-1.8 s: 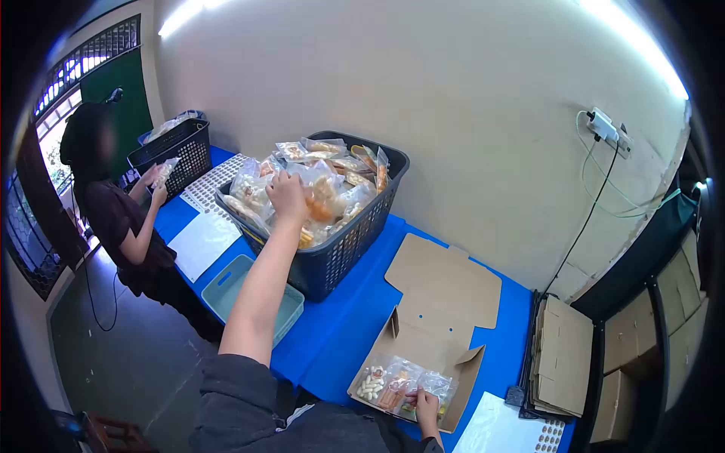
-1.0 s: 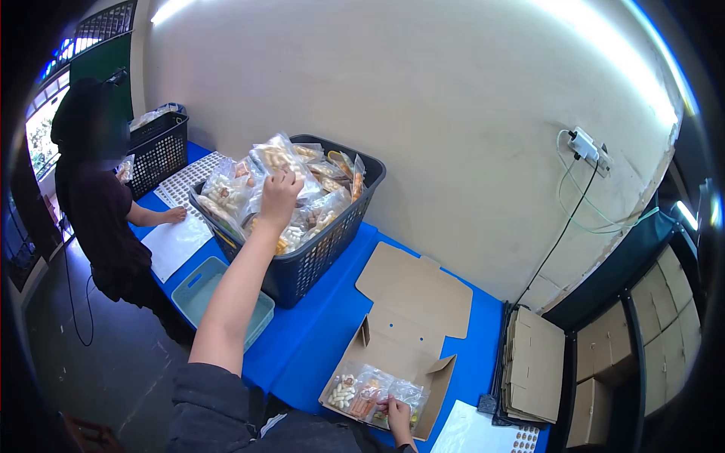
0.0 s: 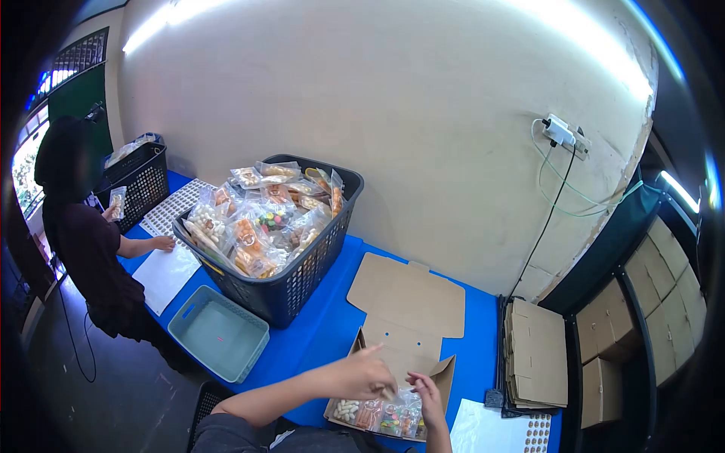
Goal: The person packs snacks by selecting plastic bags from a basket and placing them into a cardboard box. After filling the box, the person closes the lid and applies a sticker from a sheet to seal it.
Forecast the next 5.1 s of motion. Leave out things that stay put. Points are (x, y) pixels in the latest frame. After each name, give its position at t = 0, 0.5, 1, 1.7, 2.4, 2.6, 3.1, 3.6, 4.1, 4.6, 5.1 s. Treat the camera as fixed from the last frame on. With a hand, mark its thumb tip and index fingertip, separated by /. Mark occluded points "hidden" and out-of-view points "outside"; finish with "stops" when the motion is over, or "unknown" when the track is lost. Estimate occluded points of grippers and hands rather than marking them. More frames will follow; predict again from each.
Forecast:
clear bag of pale stick snacks: (383, 385) (407, 380) (397, 383) (400, 417) (400, 392) (392, 400) (406, 391) (392, 389) (403, 382) (397, 373) (419, 402)
left hand: (380, 394)/(391, 392) (386, 369)/(391, 359) (389, 379)/(393, 376) (394, 394)/(394, 392) (400, 407)/(401, 376) (389, 396)/(392, 385) (369, 368)/(379, 360) (394, 382)/(398, 377) (400, 391)/(405, 377) (397, 384)/(396, 373) (372, 415)/(383, 395)
right hand: (418, 382)/(410, 376) (415, 378)/(421, 374) (403, 384)/(406, 374) (413, 396)/(404, 394) (392, 396)/(409, 371) (398, 386)/(410, 372) (424, 370)/(411, 367) (400, 376)/(411, 363) (424, 371)/(415, 364) (403, 383)/(400, 373) (427, 397)/(426, 399)

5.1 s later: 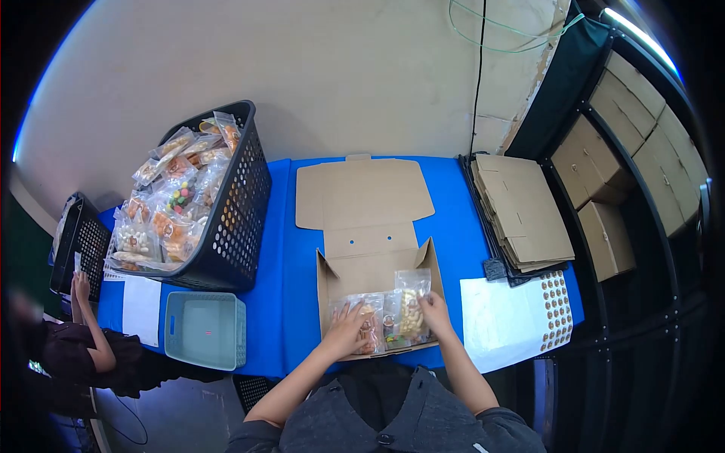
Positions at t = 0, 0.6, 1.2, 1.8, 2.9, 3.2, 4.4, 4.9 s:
clear bag of pale stick snacks: (411, 306) (395, 324) (387, 321) (383, 324) (382, 331) stops
clear bag of brown snacks: hidden hidden hidden hidden (153, 239) (220, 279) (365, 315) (363, 323)
left hand: (369, 339)/(370, 313) (371, 350)/(368, 317) (371, 349)/(366, 317) (368, 344)/(372, 315) (124, 253)/(122, 253) (183, 276)/(180, 268) (362, 316)/(364, 302) (355, 317)/(358, 306)
right hand: (418, 295)/(420, 297) (401, 312)/(407, 311) (395, 309)/(400, 309) (395, 319)/(409, 327) (406, 301)/(417, 316) (403, 298)/(403, 310) (372, 313)/(364, 311) (372, 323)/(363, 314)

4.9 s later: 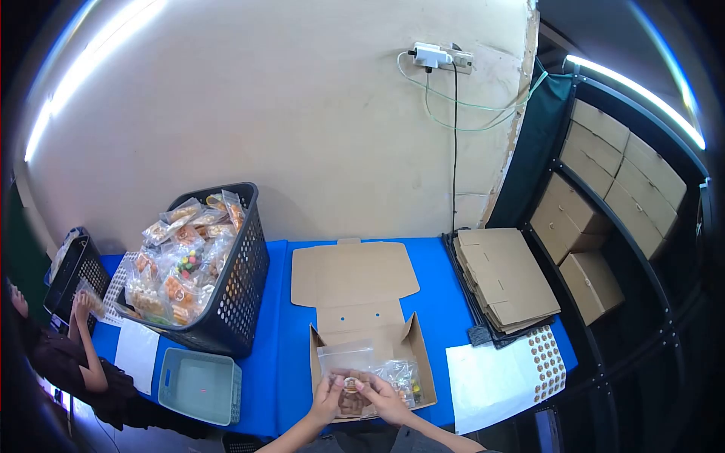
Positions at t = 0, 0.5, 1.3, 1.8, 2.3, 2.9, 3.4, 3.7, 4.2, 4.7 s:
clear bag of brown snacks: (350, 384) (354, 380) (352, 384) (345, 381) (358, 377) (354, 388) (365, 368) (369, 368) (356, 377) (355, 373)
left hand: (343, 378)/(346, 369) (347, 381)/(352, 372) (339, 383)/(347, 376) (338, 384)/(343, 380) (364, 392)/(358, 370) (349, 364)/(349, 357) (349, 375)/(350, 351) (372, 388)/(362, 356) (342, 371)/(355, 364) (353, 374)/(355, 359)
right hand: (358, 383)/(351, 377) (358, 382)/(353, 371) (354, 383)/(350, 378) (345, 387)/(364, 367) (363, 366)/(360, 359) (358, 370)/(350, 374) (377, 356)/(367, 347) (363, 361)/(369, 339) (374, 354)/(365, 355) (351, 363)/(362, 350)

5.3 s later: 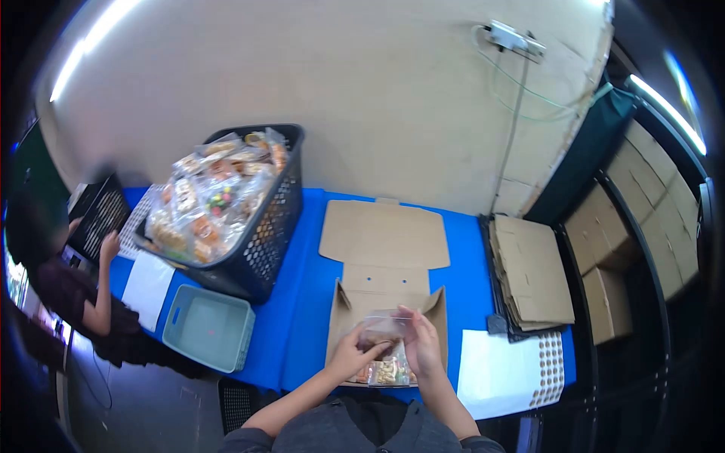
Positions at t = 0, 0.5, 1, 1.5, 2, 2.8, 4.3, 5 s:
clear bag of brown snacks: (383, 331) (391, 335) (464, 307) (421, 348) (411, 357) (420, 349) (414, 360) (414, 360)
clear bag of orange ball snacks: (204, 230) (204, 230) (204, 230) (204, 230) (204, 230) (204, 230) (206, 225) (351, 288)
left hand: (389, 349)/(387, 332) (389, 348)/(382, 323) (381, 338)/(371, 310) (369, 375)/(375, 349) (372, 375)/(375, 349) (375, 378)/(380, 352) (210, 233)/(215, 217) (362, 299)/(352, 274)
right hand: (415, 316)/(400, 310) (389, 335)/(389, 319) (479, 309)/(476, 312) (435, 342)/(436, 343) (418, 355)/(423, 354) (407, 359)/(411, 356) (423, 351)/(435, 327) (420, 329)/(419, 314)

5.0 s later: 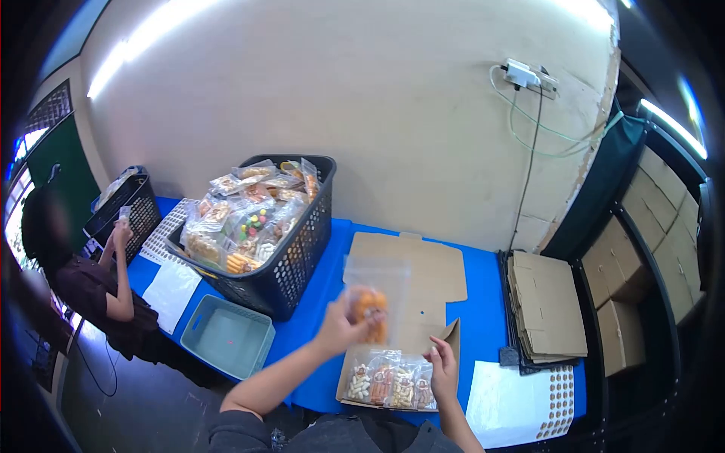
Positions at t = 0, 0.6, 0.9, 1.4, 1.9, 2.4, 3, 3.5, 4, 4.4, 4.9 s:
clear bag of orange ball snacks: (370, 306) (405, 350) (408, 348) (405, 349) (399, 351) (401, 366) (394, 355) (401, 346) (393, 363) (385, 365) (417, 349)
left hand: (379, 316)/(372, 293) (400, 352)/(405, 340) (398, 346)/(404, 336) (403, 350)/(402, 331) (392, 350)/(388, 328) (405, 382)/(394, 341) (383, 333)/(391, 334) (402, 358)/(400, 343) (360, 330)/(368, 326) (389, 360)/(392, 350) (378, 349)/(385, 328)
right hand: (431, 352)/(432, 338) (412, 351)/(406, 338) (409, 348)/(407, 333) (411, 351)/(409, 327) (404, 352)/(400, 331) (418, 344)/(417, 348) (424, 347)/(407, 344) (404, 342)/(411, 330) (426, 337)/(415, 338) (394, 357)/(402, 345) (437, 343)/(429, 338)

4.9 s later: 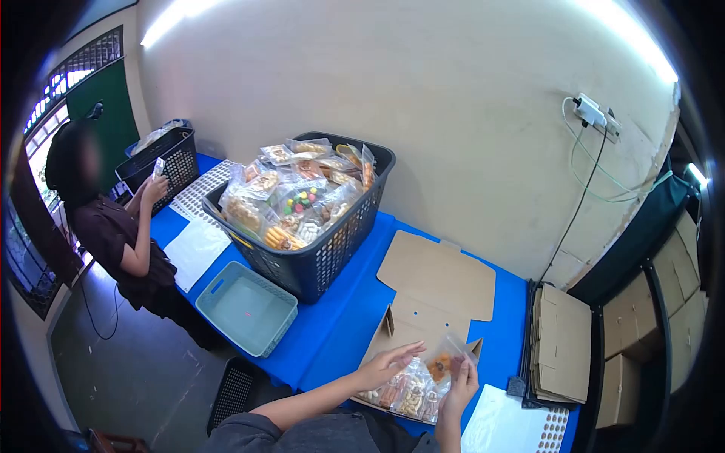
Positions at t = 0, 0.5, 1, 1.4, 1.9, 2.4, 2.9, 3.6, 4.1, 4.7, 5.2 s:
clear bag of orange ball snacks: (445, 362) (431, 368) (424, 359) (427, 354) (425, 373) (423, 365) (468, 379) (452, 399) (445, 400) hidden hidden
left hand: (410, 356)/(419, 336) (427, 369)/(430, 363) (391, 345)/(394, 327) (431, 353)/(430, 348) (428, 369)/(435, 355) (422, 366)/(430, 353) (392, 386)/(394, 370) (387, 398)/(392, 374) (386, 397)/(392, 374) (404, 397)/(417, 373) unknown
right hand: (466, 360)/(458, 354) (429, 366)/(442, 354) (434, 360)/(431, 352) (433, 345)/(450, 333) (456, 345)/(461, 332) (426, 368)/(435, 352) (467, 380)/(473, 378) (455, 390)/(481, 379) (446, 390)/(466, 377) (427, 394)/(439, 381) (436, 394)/(446, 384)

